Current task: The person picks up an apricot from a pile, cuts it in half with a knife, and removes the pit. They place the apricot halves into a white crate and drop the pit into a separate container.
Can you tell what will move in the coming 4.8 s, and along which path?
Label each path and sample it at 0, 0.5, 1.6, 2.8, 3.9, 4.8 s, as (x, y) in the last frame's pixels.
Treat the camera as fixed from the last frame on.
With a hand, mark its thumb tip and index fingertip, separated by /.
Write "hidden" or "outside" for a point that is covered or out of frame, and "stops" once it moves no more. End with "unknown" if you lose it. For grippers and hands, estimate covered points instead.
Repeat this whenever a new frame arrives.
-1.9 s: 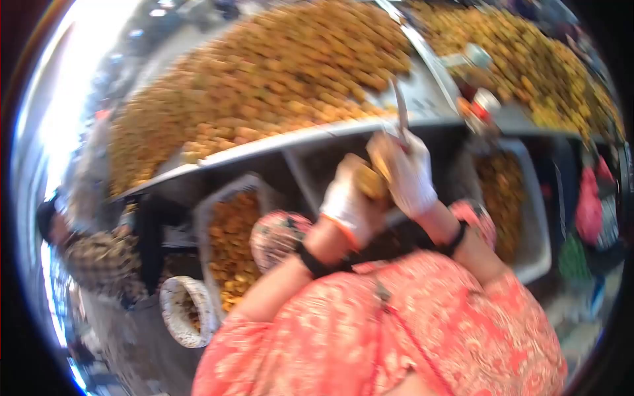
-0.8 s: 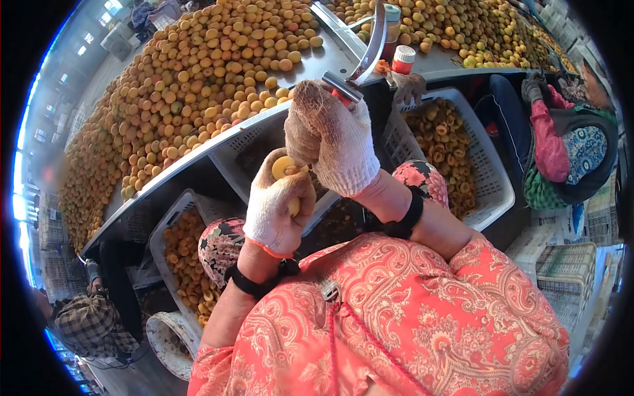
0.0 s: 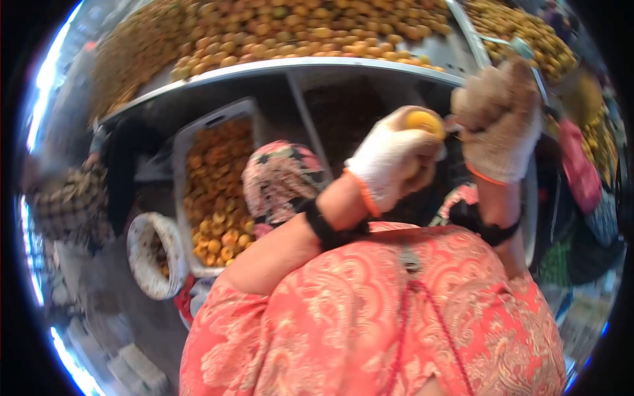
curved knife with red handle: (535, 84) (533, 91) (393, 93) (454, 112) (457, 126) (419, 114)
yellow apricot: (424, 125) (419, 132) (387, 112) hidden hidden hidden
small orange apricot: hidden hidden hidden (408, 56) (447, 84) (393, 77)
left hand: (439, 139)/(440, 126) (437, 122)/(432, 112) (386, 126)/(384, 117) (410, 52)/(411, 49) (455, 85)/(448, 79) (406, 88)/(404, 73)
right hand: (526, 68)/(509, 112) (510, 65)/(496, 96) (380, 106)/(385, 101) (451, 121)/(451, 124) (456, 138)/(455, 144) (413, 130)/(408, 128)

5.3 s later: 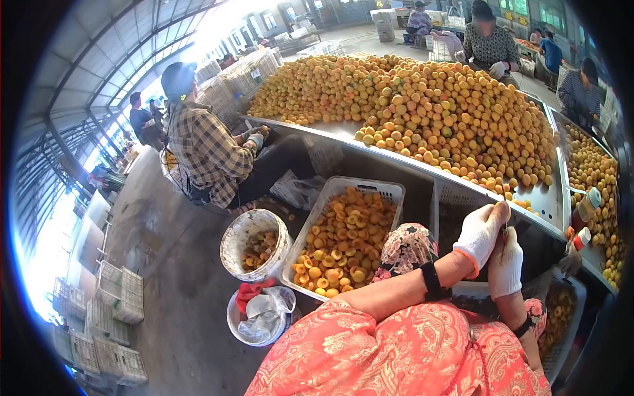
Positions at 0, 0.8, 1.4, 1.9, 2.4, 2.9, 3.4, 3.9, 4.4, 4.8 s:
curved knife with red handle: (505, 228) (535, 218) (528, 210) (538, 216) (535, 214) (534, 221) (539, 219) (524, 222) (522, 228) (542, 227)
small orange apricot: (501, 209) (525, 227) hidden hidden hidden hidden hidden hidden hidden (524, 234)
left hand: (503, 203)/(507, 217) (520, 238)/(524, 215) (517, 216)/(520, 217) (526, 234)/(522, 245) (520, 219)/(527, 229) (520, 226)/(526, 244) (517, 224)/(520, 248) (516, 223)/(518, 246) (515, 230)/(515, 251) (524, 220)/(529, 226)
right hand: (499, 236)/(498, 237) (532, 215)/(522, 211) (523, 215)/(524, 218) (533, 221)/(528, 227) (531, 219)/(527, 225) (528, 228)/(529, 231) (531, 225)/(530, 230) (520, 231)/(526, 232) (520, 236)/(526, 235) (538, 234)/(533, 238)

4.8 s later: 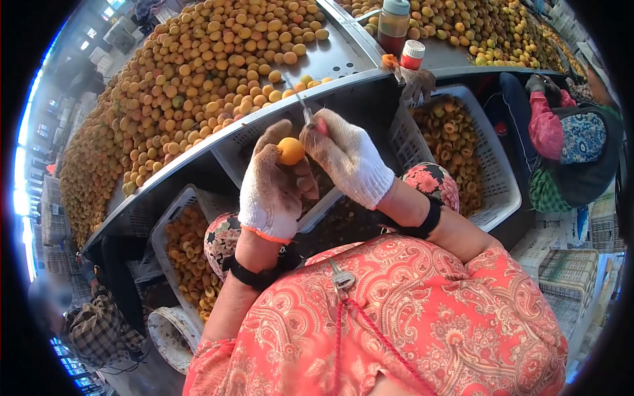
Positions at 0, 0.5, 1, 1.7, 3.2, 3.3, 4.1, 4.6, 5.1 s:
curved knife with red handle: (309, 118) (296, 174) (297, 181) (319, 142) (252, 153) (246, 169) (314, 133) (373, 180) (348, 193)
small orange apricot: (290, 151) (268, 157) (273, 163) (268, 156) (256, 205) (262, 228) (227, 235) (248, 214) (271, 214)
left hand: (269, 141)/(292, 132) (273, 167)/(277, 148) (260, 168)/(277, 155) (268, 164)/(273, 142) (232, 179)/(243, 159) (233, 192)/(246, 166) (216, 227)/(227, 176) (257, 206)/(250, 162) (275, 196)/(278, 172)
right hand: (305, 137)/(309, 142) (302, 193)/(310, 188) (299, 196)/(303, 210) (309, 166)/(317, 169) (238, 173)/(248, 172) (245, 188)/(246, 189) (261, 172)/(278, 157) (270, 171)/(278, 185) (272, 210)/(278, 202)

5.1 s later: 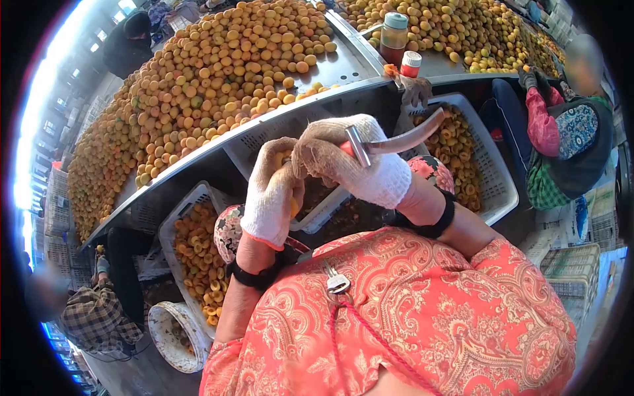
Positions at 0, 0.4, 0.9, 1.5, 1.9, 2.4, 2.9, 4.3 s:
curved knife with red handle: (358, 148) (376, 107) (359, 114) (343, 120) (336, 125) (330, 128) (339, 112) (304, 145)
large orange apricot: hidden hidden hidden hidden hidden hidden (238, 76) (281, 113)
left hand: (296, 163)/(298, 147) (295, 158)/(305, 137) (296, 145)/(290, 145) (153, 213)/(142, 214) (215, 98)/(218, 85) (218, 85)/(218, 75) (239, 88)/(240, 67) (267, 107)/(285, 103)
right hand: (301, 155)/(302, 158) (342, 93)/(337, 126) (333, 106)/(329, 121) (328, 134)/(332, 138) (326, 134)/(331, 140) (325, 135)/(332, 143) (336, 120)/(336, 125) (305, 159)/(321, 147)

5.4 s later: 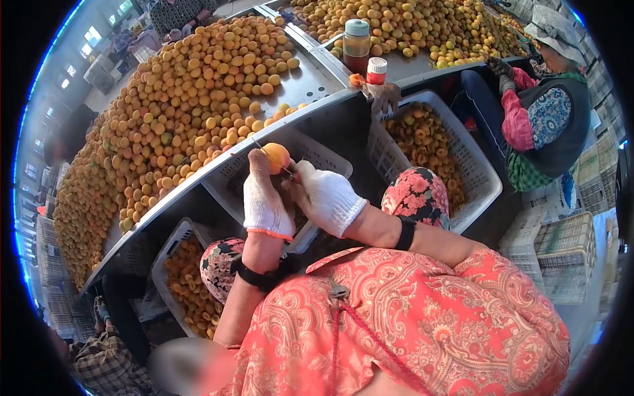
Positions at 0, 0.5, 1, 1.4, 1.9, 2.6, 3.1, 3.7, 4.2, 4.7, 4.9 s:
curved knife with red handle: (290, 170) (299, 132) (276, 167) (284, 138) (341, 137) (365, 133) (362, 125) (361, 128) (361, 131) (362, 141) (366, 141)
large orange apricot: (274, 158) (293, 161) (287, 171) (284, 179) (279, 186) (275, 189) (280, 192) stops
left hand: (255, 153)/(275, 154) (293, 162)/(298, 143) (265, 162)/(292, 159) (257, 155)/(284, 146) (259, 165)/(284, 155) (262, 169)/(282, 161) (270, 170)/(282, 160) (295, 188)/(288, 162) (296, 179)/(301, 159) (280, 176)/(296, 178) (276, 175)/(287, 172)
right hand: (288, 186)/(297, 178) (290, 148)/(300, 143) (276, 171)/(288, 165) (278, 152)/(284, 148) (295, 134)/(294, 142) (309, 127)/(306, 142) (322, 115)/(320, 148) (324, 117)/(324, 150) (320, 120)/(316, 148) (317, 135)/(306, 157) (317, 135)/(308, 151)

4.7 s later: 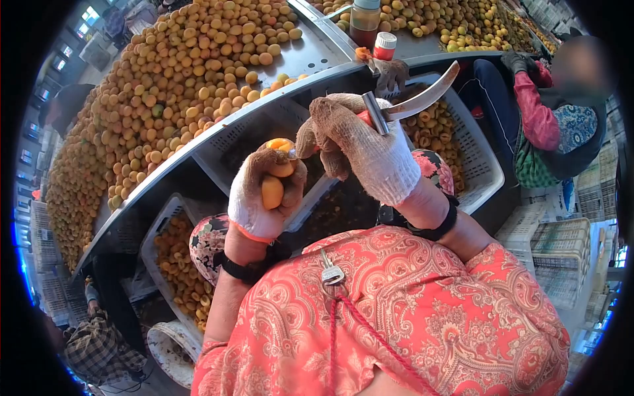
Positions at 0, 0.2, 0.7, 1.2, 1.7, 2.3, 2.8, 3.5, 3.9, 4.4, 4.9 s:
curved knife with red handle: (375, 114) (379, 115) (368, 104) (384, 116) (376, 114) (373, 125) (372, 132) (339, 190) (346, 187) (362, 140) (336, 141)
large orange apricot: (276, 172) (276, 171) (278, 174) (272, 169) (269, 159) (278, 170) (279, 177) (208, 259) (232, 232) (255, 223) (274, 225)
left hand: (275, 150)/(292, 153) (270, 149)/(283, 146) (277, 154)/(285, 143) (266, 149)/(278, 137) (271, 148)/(276, 129) (268, 145)/(275, 134) (271, 161)/(278, 142) (174, 235)/(203, 218) (194, 208)/(226, 186) (225, 194)/(246, 178) (274, 200)/(265, 172)
right hand: (321, 102)/(306, 129) (322, 103)/(309, 122) (309, 105)/(303, 132) (324, 100)/(307, 112) (319, 107)/(305, 117) (316, 106)/(316, 143) (316, 111)/(316, 145) (235, 196)/(233, 212) (250, 190)/(257, 216) (289, 139)/(275, 171) (313, 141)/(310, 166)

